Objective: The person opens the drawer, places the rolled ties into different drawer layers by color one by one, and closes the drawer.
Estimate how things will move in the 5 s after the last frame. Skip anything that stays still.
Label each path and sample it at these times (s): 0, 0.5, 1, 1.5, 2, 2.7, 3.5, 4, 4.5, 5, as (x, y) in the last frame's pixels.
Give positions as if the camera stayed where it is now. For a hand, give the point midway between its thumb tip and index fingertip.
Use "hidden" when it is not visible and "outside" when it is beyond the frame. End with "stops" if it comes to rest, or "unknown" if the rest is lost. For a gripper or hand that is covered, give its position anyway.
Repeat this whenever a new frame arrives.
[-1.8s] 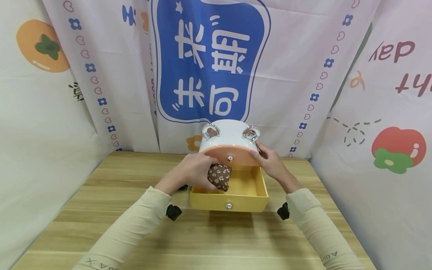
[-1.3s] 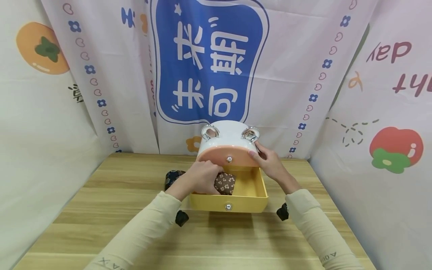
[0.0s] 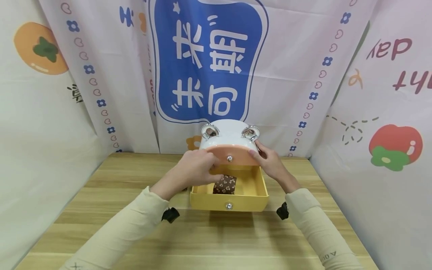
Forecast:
yellow drawer: (229, 197) (229, 197) (229, 197) (229, 197) (229, 197) (230, 195) (229, 183) (229, 177) (228, 173) (228, 173)
left hand: (210, 177) (218, 199) (221, 221) (222, 217) (223, 214) (224, 212) (221, 199) (220, 191) (220, 183) (221, 184)

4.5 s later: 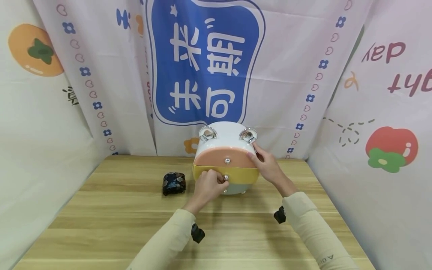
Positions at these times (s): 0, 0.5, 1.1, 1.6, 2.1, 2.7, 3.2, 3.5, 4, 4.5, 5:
pale green drawer: (229, 188) (229, 188) (229, 188) (226, 188) (227, 188) (226, 190) (226, 191) (226, 192) (226, 196) (226, 200) (224, 204)
left hand: (218, 186) (219, 186) (217, 198) (217, 195) (217, 195) (217, 199) (216, 200) (216, 201) (217, 208) (217, 216) (215, 221)

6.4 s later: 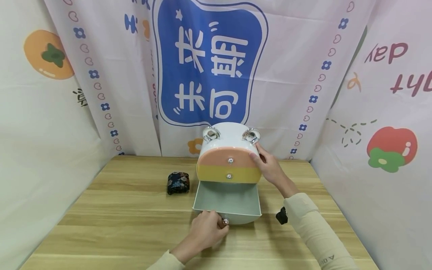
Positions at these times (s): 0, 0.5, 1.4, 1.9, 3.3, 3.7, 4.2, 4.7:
left hand: (220, 229) (199, 231) (167, 198) (166, 179) (171, 181) (168, 180) (164, 179) (165, 179)

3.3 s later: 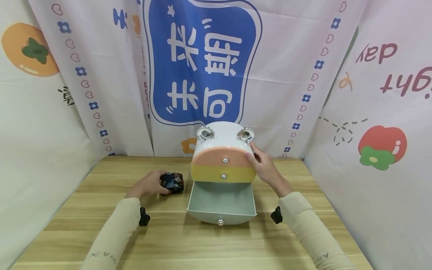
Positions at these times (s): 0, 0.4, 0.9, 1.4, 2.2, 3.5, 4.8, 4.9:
dark blue floral rolled tie: (172, 183) (170, 183) (166, 182) (167, 181) (187, 177) (222, 195) stops
left hand: (164, 182) (162, 181) (157, 180) (158, 180) (176, 182) (213, 197) (211, 198) (208, 196)

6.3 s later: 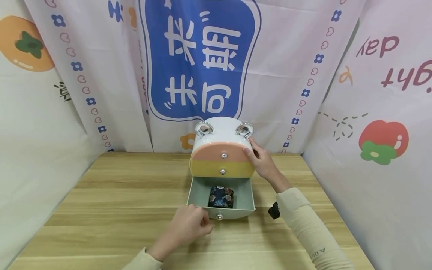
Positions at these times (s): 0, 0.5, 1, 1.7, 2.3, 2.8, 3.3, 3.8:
pale green drawer: (221, 202) (221, 202) (221, 202) (222, 197) (221, 192) (222, 188) (224, 184) (224, 183)
left hand: (204, 227) (208, 229) (212, 224) (213, 215) (212, 206) (211, 198) (212, 192) (212, 190)

